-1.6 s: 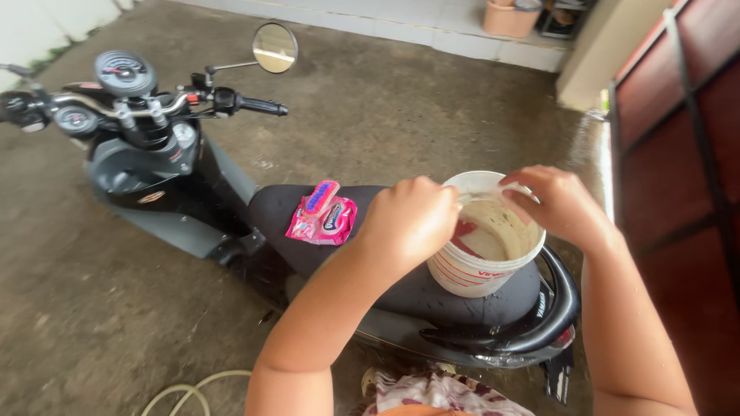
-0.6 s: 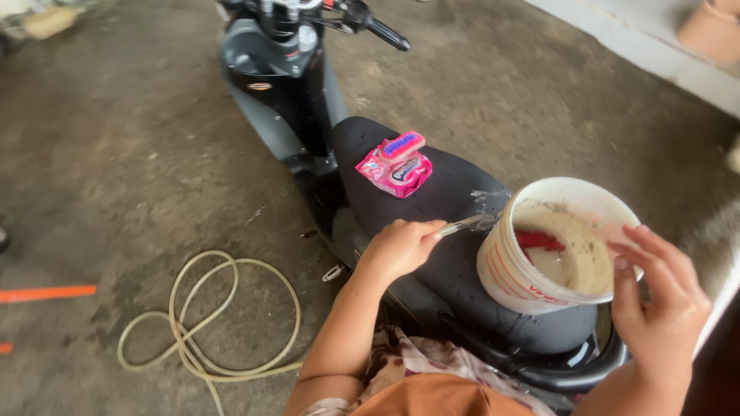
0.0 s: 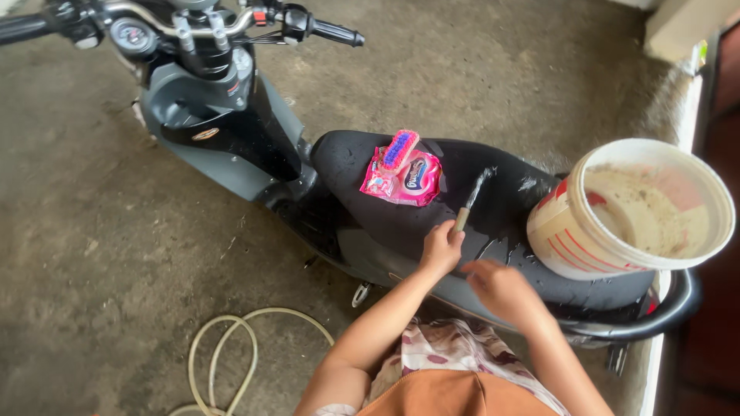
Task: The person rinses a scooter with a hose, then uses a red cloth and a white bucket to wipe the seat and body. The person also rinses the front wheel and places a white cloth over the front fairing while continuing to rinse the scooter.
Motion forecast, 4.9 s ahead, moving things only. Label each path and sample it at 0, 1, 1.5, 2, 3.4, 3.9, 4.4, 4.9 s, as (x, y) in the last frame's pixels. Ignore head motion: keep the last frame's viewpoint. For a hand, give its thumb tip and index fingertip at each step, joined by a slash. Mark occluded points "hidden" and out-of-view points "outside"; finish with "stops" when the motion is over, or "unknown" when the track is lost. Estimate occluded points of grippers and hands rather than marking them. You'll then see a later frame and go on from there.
beige water hose: (460, 221) (596, 357) (558, 388) (462, 361) (584, 381) (605, 383) (629, 362) (661, 372)
left hand: (460, 234)/(457, 224) (576, 368)/(577, 349) (541, 346)/(540, 343) (444, 291)/(452, 290) (496, 354)/(482, 354) outside/(501, 398) (532, 395)/(527, 379) (583, 399)/(566, 391)
right hand: (467, 278)/(465, 266) (532, 390)/(524, 391) (526, 399)/outside (456, 377)/(462, 395) (554, 386)/(530, 393) (568, 385)/(545, 395) (589, 356)/(566, 368) (611, 353)/(632, 346)

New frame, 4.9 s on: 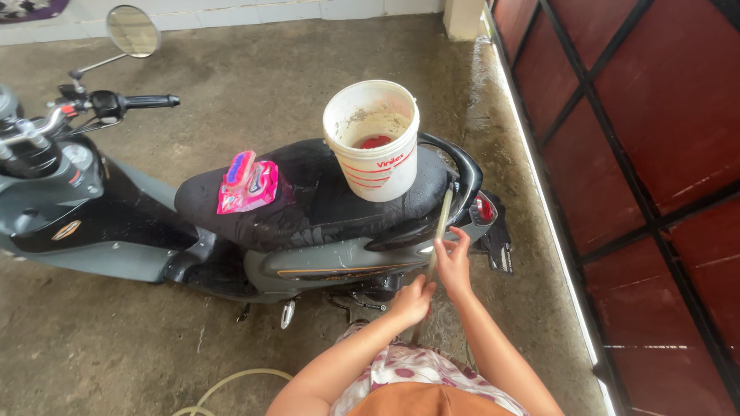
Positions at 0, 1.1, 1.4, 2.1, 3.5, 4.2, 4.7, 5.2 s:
beige water hose: (442, 229) (433, 224) (443, 223) (429, 215) (423, 210) (442, 201) (427, 190) (425, 181)
white plastic bucket: (372, 140) (372, 140) (372, 140) (372, 140) (371, 133) (399, 139) (398, 145) (397, 146)
left hand: (433, 285)/(427, 289) (426, 278)/(432, 296) (427, 272)/(421, 269) (263, 177)/(229, 173) (383, 164)/(371, 157) (406, 181)/(407, 183) (403, 193)/(401, 195) (403, 195)/(400, 198)
right hand: (437, 241)/(452, 230) (425, 262)/(431, 261) (459, 224)/(464, 213) (441, 172)/(441, 162) (418, 216)/(426, 188) (436, 215)/(443, 186) (425, 207)/(425, 177) (425, 203)/(423, 164)

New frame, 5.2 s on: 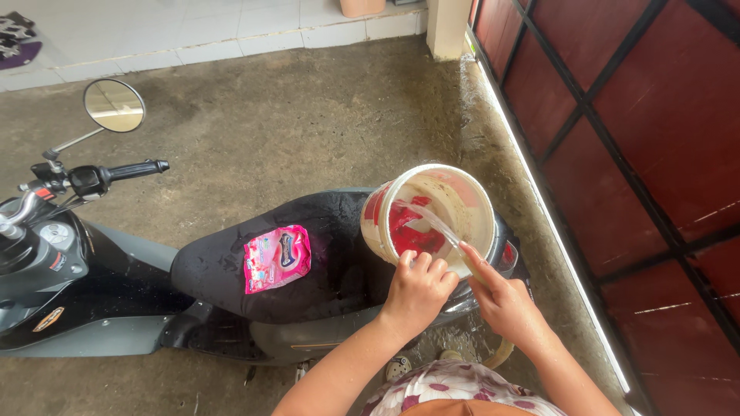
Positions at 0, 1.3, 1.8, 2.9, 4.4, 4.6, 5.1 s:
beige water hose: (473, 266) (476, 268) (470, 306) (465, 313) (464, 313) (459, 315) (470, 309)
white plastic bucket: (429, 217) (386, 197) stops
red cloth: (413, 228) (413, 228) (413, 228) (413, 228) (552, 177) (544, 232) (501, 208)
left hand: (446, 279)/(443, 283) (385, 250)/(367, 231) (467, 335)/(458, 330) (469, 325)/(469, 326) (456, 329)/(460, 337) (455, 325)/(458, 335) (471, 314)/(476, 323)
right hand: (471, 285)/(465, 241) (477, 276)/(476, 256) (473, 273)/(472, 267) (408, 220)/(398, 211) (588, 165)/(597, 148) (571, 215)/(576, 208) (490, 270)/(490, 249)

